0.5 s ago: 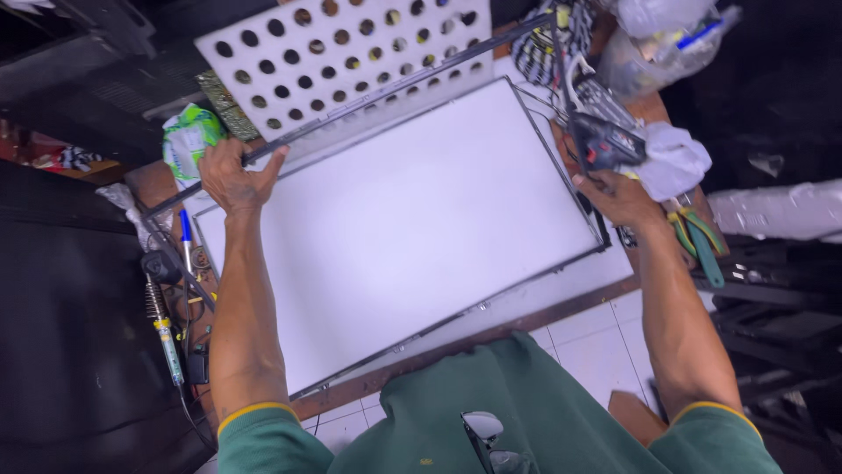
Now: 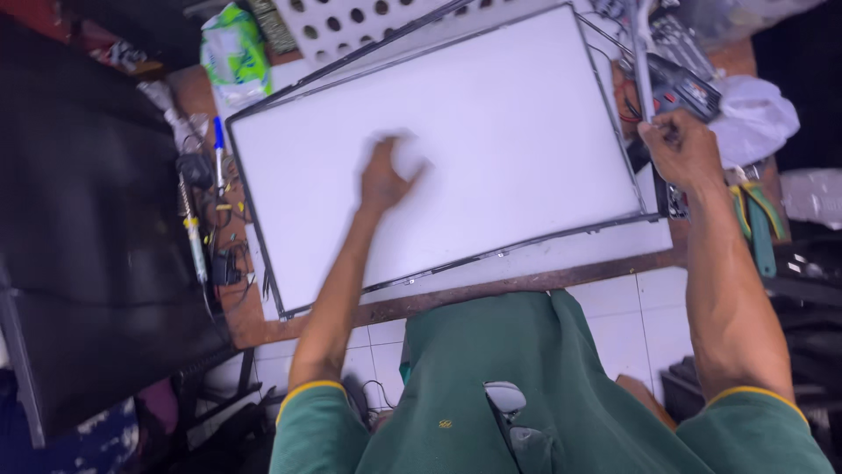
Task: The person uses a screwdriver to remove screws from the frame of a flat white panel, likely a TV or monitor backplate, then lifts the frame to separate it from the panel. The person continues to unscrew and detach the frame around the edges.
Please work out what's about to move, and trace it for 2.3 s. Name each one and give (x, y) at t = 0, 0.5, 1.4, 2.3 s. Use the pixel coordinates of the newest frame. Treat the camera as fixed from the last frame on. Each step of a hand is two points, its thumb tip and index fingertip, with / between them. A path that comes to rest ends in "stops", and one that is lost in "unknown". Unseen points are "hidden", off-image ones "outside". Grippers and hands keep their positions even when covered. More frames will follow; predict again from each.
thin black panel frame: (441, 145) (425, 162) (430, 174) (429, 180)
small screwdriver: hidden hidden (519, 255) (498, 272)
left hand: (425, 166)/(405, 139) (491, 258)/(482, 250) (503, 263)/(505, 251) (498, 252)/(498, 249)
right hand: (646, 126)/(654, 128) (633, 138)/(664, 105) (517, 235)/(532, 241) (497, 274)/(510, 254)

